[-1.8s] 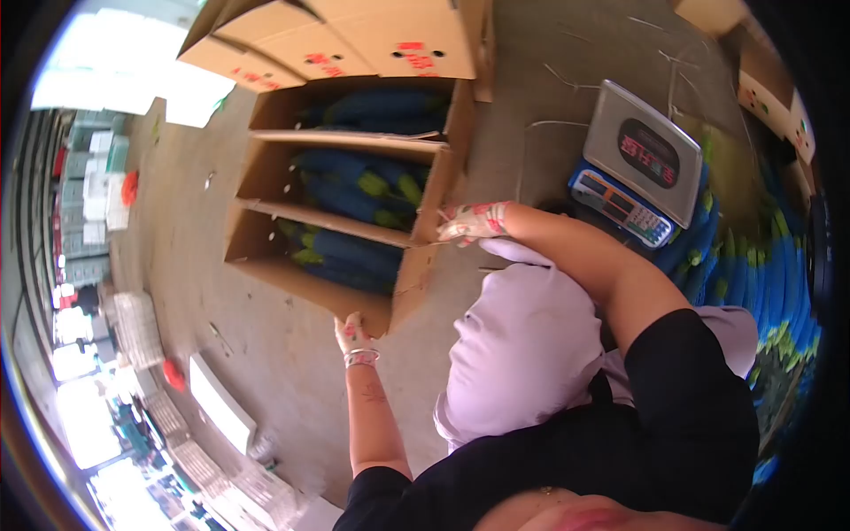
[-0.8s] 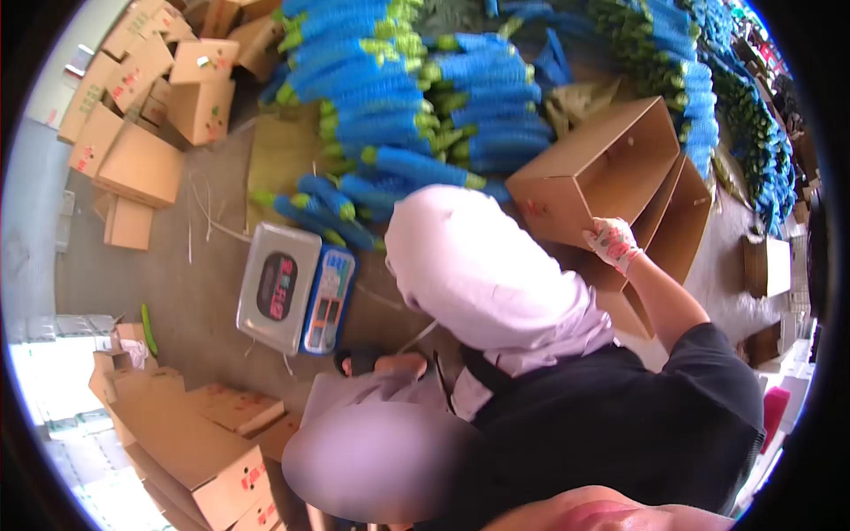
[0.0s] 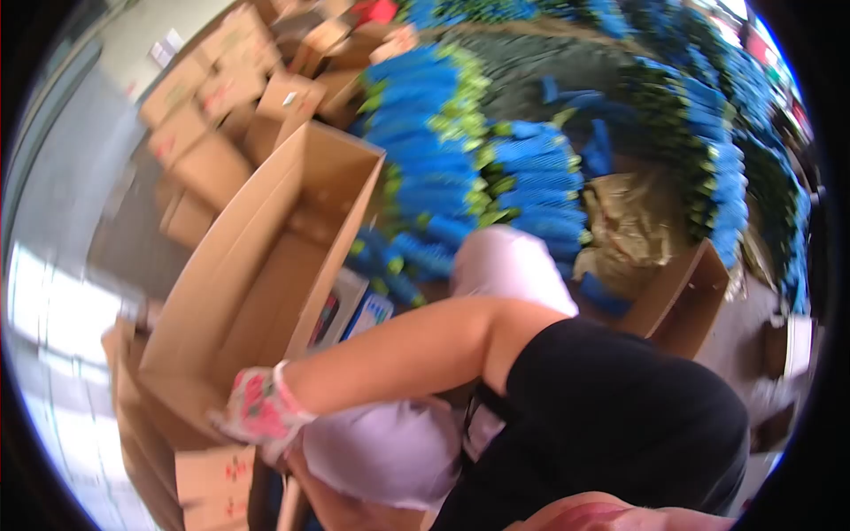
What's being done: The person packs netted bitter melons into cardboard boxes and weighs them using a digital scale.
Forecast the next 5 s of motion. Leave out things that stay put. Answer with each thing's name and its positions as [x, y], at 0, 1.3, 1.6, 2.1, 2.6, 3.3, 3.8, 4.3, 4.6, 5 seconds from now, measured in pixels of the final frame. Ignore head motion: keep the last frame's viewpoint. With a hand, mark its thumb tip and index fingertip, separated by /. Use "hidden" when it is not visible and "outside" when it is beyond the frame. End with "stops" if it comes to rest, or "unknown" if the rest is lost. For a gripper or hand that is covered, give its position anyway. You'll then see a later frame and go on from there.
long open cardboard box: [259, 279] [284, 321] stops
bunch of netted bitter melons: [432, 246] [447, 251] [437, 245] [437, 257] [440, 258] [453, 207] [211, 248] [232, 333] [235, 326] [226, 342]
left hand: [257, 405]/[270, 394] [428, 267]/[428, 278] [432, 259]/[422, 280] [426, 267]/[433, 266] [427, 260]/[433, 265] [451, 222]/[434, 229] [194, 207]/[205, 183] [222, 335]/[231, 316] [234, 335]/[234, 317] [146, 346]/[150, 349]
right hand: [257, 434]/[251, 415] [444, 240]/[451, 222] [427, 225]/[430, 211] [424, 235]/[441, 227] [430, 238]/[441, 238] [462, 200]/[458, 177] [248, 206]/[237, 211] [244, 343]/[247, 345] [218, 330]/[220, 325] [223, 298]/[214, 289]

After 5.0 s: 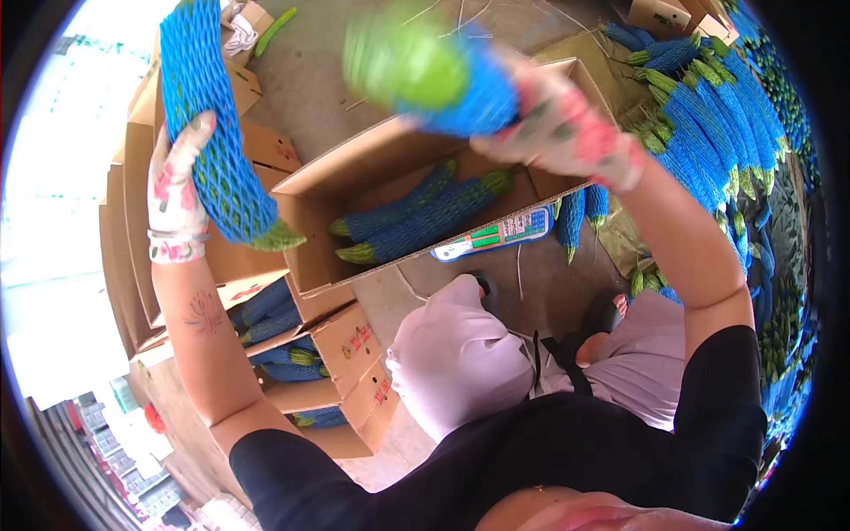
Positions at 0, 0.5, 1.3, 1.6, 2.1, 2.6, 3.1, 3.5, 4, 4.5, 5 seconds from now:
long open cardboard box: [425, 199] [425, 199] [460, 176] [461, 183] [449, 178] stops
bunch of netted bitter melons: [418, 212] [459, 209] [445, 195] [449, 193] [453, 195] [427, 193] [427, 193] [427, 193] [427, 193] [427, 193] hidden
netted bitter melon: [571, 223] [571, 223] [571, 223] [571, 223] [571, 223] [624, 212] [486, 169] [504, 192] [504, 192] [504, 192] hidden
netted bitter melon: [598, 203] [598, 203] [598, 203] [598, 203] [598, 203] [598, 203] [598, 203] [603, 163] [661, 202] [743, 222] [793, 285]
netted bitter melon: [551, 138] [551, 138] [551, 138] [551, 138] [551, 138] [551, 138] [551, 138] [551, 138] [548, 135] [636, 161] [530, 121]
left hand: [206, 113]/[212, 105] [476, 194]/[469, 147] [366, 261]/[366, 207] [382, 240]/[374, 203] [394, 205]/[381, 193] [415, 230]/[421, 206] [407, 289]/[405, 251] [585, 293]/[586, 261] [580, 185]/[561, 157] [657, 214]/[629, 176] [430, 203]/[429, 143]
right hand: [477, 134]/[468, 99] [585, 220]/[575, 192] [584, 209]/[575, 189] [583, 208]/[574, 188] [620, 187]/[628, 184] [632, 223]/[628, 218] [602, 173]/[574, 136] [595, 173]/[615, 152] [676, 238]/[667, 213] [726, 261]/[731, 239] [774, 306]/[792, 270]

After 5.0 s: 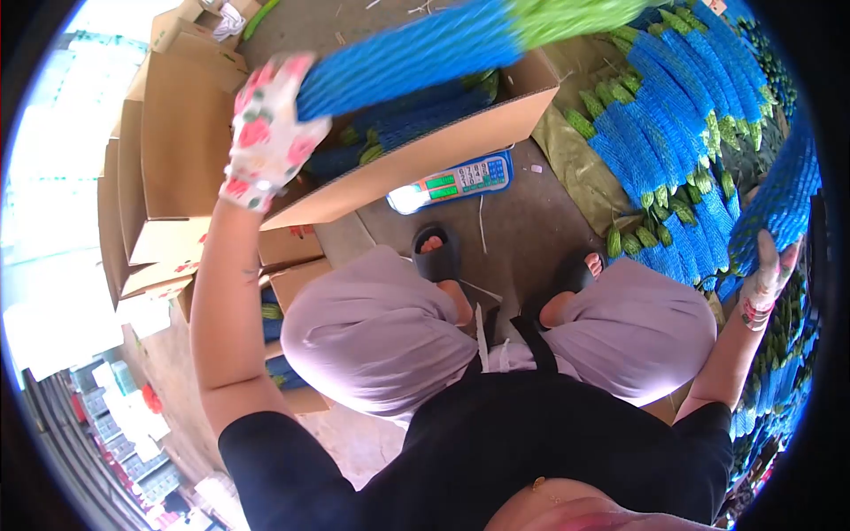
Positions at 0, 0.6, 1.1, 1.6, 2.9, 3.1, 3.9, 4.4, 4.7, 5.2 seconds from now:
long open cardboard box: [405, 133] [405, 133] [405, 133] [387, 133] [204, 391] [199, 398] [188, 371] [189, 363] stops
long open cardboard box: hidden hidden hidden hidden hidden hidden hidden [601, 443] [638, 432] [698, 404]
netted bitter melon: [781, 192] [677, 99] [605, 161] hidden hidden hidden hidden hidden hidden hidden
netted bitter melon: [438, 50] [380, 114] [380, 114] [371, 128] hidden hidden hidden hidden hidden hidden
left hand: [322, 115]/[315, 66] [304, 145]/[297, 115] [250, 190]/[235, 191] [254, 212]/[245, 219] [211, 467]/[217, 468] [202, 468]/[195, 476] [170, 394]/[165, 402] unknown
right hand: [763, 233]/[781, 192] [683, 184]/[700, 137] [612, 181]/[623, 160] [561, 48]/[560, 45] [178, 347]/[180, 341] [244, 308]/[244, 300] [542, 155]/[530, 134] unknown

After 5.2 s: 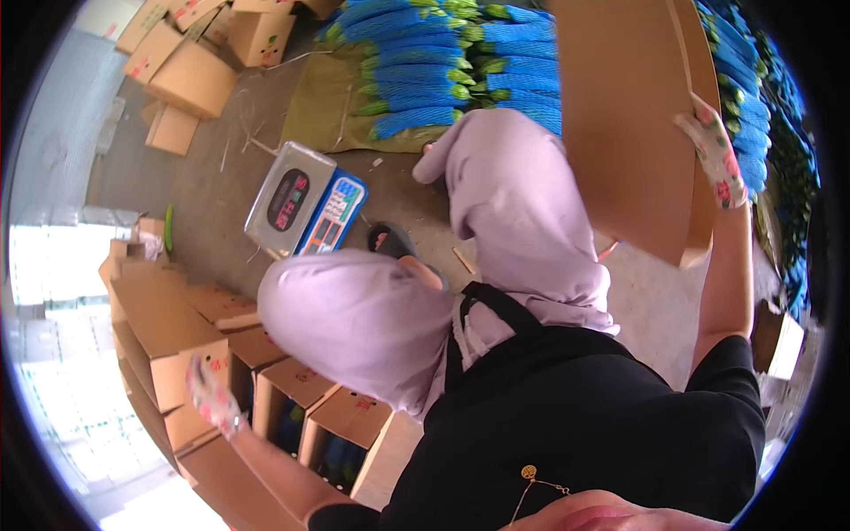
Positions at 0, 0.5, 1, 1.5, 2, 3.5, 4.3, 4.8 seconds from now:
long open cardboard box: [637, 126] [257, 149] [270, 185] [302, 154] [313, 175] [290, 173] stops
blue digital scale: [305, 203] [305, 203] [319, 227] [362, 191] [362, 202] stops
bunch of netted bitter melons: hidden hidden hidden hidden hidden [529, 137] [541, 153] [441, 32]
left hand: [202, 368]/[195, 360] [284, 281]/[274, 279] [280, 246]/[285, 250] [318, 209]/[318, 209] [321, 258]/[329, 261] [489, 152]/[494, 165] [515, 137]/[526, 148] [445, 36]/[424, 39]
right hand: [677, 115]/[667, 108] [264, 155]/[259, 153] [252, 169]/[248, 169] [296, 124]/[294, 124] [301, 142]/[291, 143] [537, 102]/[548, 97] [535, 114]/[540, 118] outside

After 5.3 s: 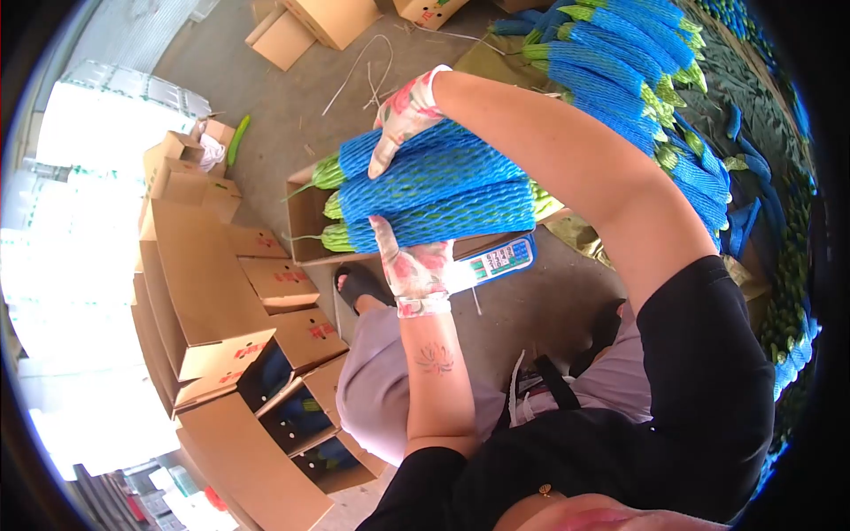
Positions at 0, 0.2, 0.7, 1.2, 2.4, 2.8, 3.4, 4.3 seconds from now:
long open cardboard box: [398, 206] [398, 206] [398, 206] [398, 206] [398, 206] [398, 206] [398, 206] [426, 188]
netted bitter melon: hidden hidden hidden hidden [626, 167] [534, 155] [450, 193] [439, 167]
left hand: [370, 215]/[391, 186] [359, 211]/[374, 185] [402, 189]/[424, 181] [475, 175]/[470, 164] [625, 211]/[612, 211] [587, 341]/[582, 317] [307, 251]/[289, 237] [273, 234]/[262, 232]
right hand: [378, 175]/[386, 145] [371, 166]/[373, 148] [443, 170]/[429, 137] [621, 160]/[617, 152] [665, 196]/[664, 176] [606, 173]/[585, 102] [584, 125]/[583, 117] [582, 117]/[578, 109]

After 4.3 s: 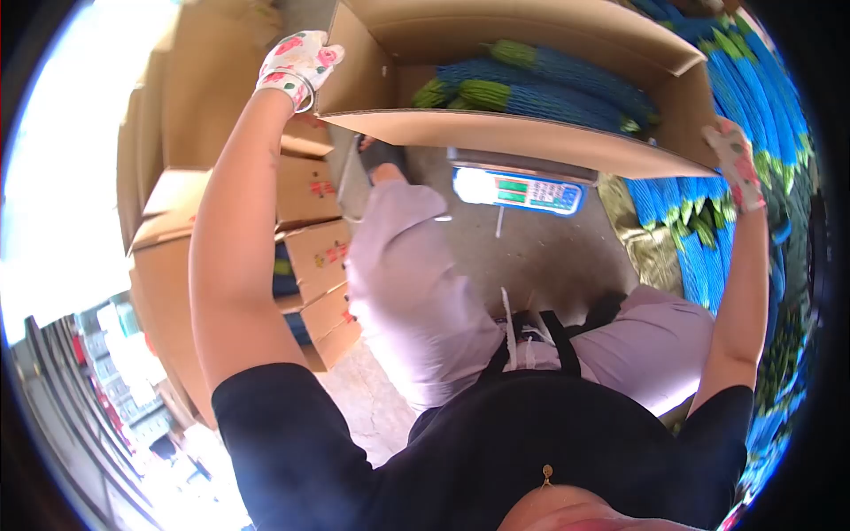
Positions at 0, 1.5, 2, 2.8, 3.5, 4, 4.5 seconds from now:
left hand: [333, 51]/[315, 49] [193, 362]/[167, 358] [678, 188]/[704, 135] [505, 22]/[497, 10] [495, 26]/[485, 12] stops
right hand: [703, 126]/[700, 117] [716, 280]/[725, 267] [667, 374]/[674, 367] [644, 32]/[640, 25] unknown

